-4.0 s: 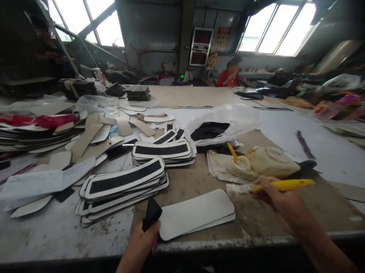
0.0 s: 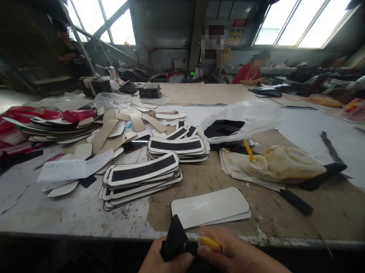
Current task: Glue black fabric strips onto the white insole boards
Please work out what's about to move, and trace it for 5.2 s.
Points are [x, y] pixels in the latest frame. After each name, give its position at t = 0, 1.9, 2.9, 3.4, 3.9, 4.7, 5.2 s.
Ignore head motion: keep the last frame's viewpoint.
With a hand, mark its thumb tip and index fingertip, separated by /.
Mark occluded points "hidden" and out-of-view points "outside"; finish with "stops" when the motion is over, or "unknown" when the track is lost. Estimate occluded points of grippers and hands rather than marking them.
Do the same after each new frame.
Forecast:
yellow-handled glue brush: [210, 244] [225, 204] [230, 192] [230, 190] [251, 189] [255, 193] [247, 200]
bundle of black fabric strips: [175, 239] [159, 203] [163, 205] [163, 205] [164, 205] [144, 212] [142, 212]
white insole board: [210, 207] [210, 207] [210, 207] [210, 207] [210, 207] [201, 208] [189, 208]
black fabric strip: [193, 249] [200, 212] [201, 208] [201, 208] [204, 209] [200, 207] [189, 207]
left hand: [190, 251]/[186, 257] [173, 209]/[167, 222] [175, 209]/[168, 229] [176, 209]/[171, 224] [176, 208]/[171, 220] [162, 211]/[158, 221] unknown
right hand: [198, 249]/[203, 259] [226, 213]/[224, 212] [227, 196]/[230, 197] [226, 195]/[230, 195] [243, 186]/[241, 191] [235, 192]/[239, 198] [229, 195]/[236, 205]

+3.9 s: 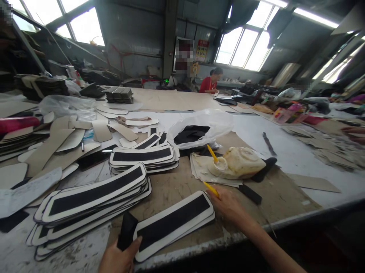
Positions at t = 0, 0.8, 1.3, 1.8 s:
yellow-handled glue brush: [215, 192] [215, 198] [209, 206] [210, 209]
bundle of black fabric strips: [127, 231] [93, 251] [91, 252] [88, 253]
white insole board: [173, 224] [165, 227] [154, 229] [157, 229]
black fabric strip: [173, 223] [166, 225] [154, 228] [157, 227]
left hand: [141, 231]/[136, 248] [118, 244]/[114, 257] unknown
right hand: [208, 190]/[208, 195] [198, 200]/[204, 206] [193, 204]/[200, 213] [195, 208]/[204, 218]

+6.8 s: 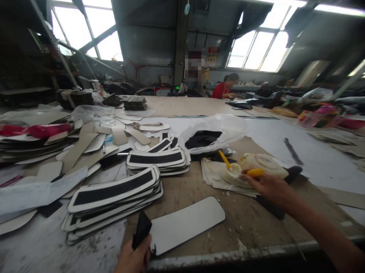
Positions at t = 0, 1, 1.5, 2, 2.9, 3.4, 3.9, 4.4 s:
yellow-handled glue brush: [251, 174] [218, 210] [198, 217] [236, 206] [167, 264] outside outside [176, 264]
bundle of black fabric strips: [142, 229] [139, 231] [139, 232] [140, 232] [114, 264] [98, 265] [83, 262] outside
left hand: [151, 232]/[146, 258] [148, 235]/[142, 262] [149, 234]/[143, 263] [151, 232]/[143, 260] [127, 258]/[135, 268] [112, 245]/[116, 250] [101, 240]/[106, 247] [101, 265]/[115, 257]
right hand: [243, 177]/[243, 178] [208, 206]/[212, 208] [190, 213]/[192, 218] [228, 202]/[228, 202] outside outside outside outside

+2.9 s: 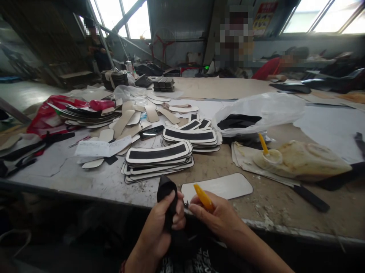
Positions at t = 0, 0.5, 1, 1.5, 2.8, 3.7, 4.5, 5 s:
yellow-handled glue brush: [207, 203] [200, 209] [197, 214] [214, 206] [205, 181] [238, 187] [239, 188] [235, 185]
bundle of black fabric strips: [167, 194] [158, 191] [151, 185] [150, 195] [175, 187] [171, 188] [173, 187] [175, 187]
black fabric strip: hidden hidden [178, 224] [198, 213] [209, 190] [207, 194] stops
left hand: [176, 193]/[181, 200] [165, 183]/[170, 186] [159, 177]/[163, 181] [161, 191]/[166, 192] [187, 188]/[181, 198] [182, 191]/[174, 203] [184, 191]/[177, 200] [185, 192]/[178, 199]
right hand: [190, 208]/[190, 211] [187, 214]/[188, 226] [182, 223]/[194, 227] [204, 212]/[208, 220] [203, 184]/[204, 188] [236, 187]/[239, 189] stops

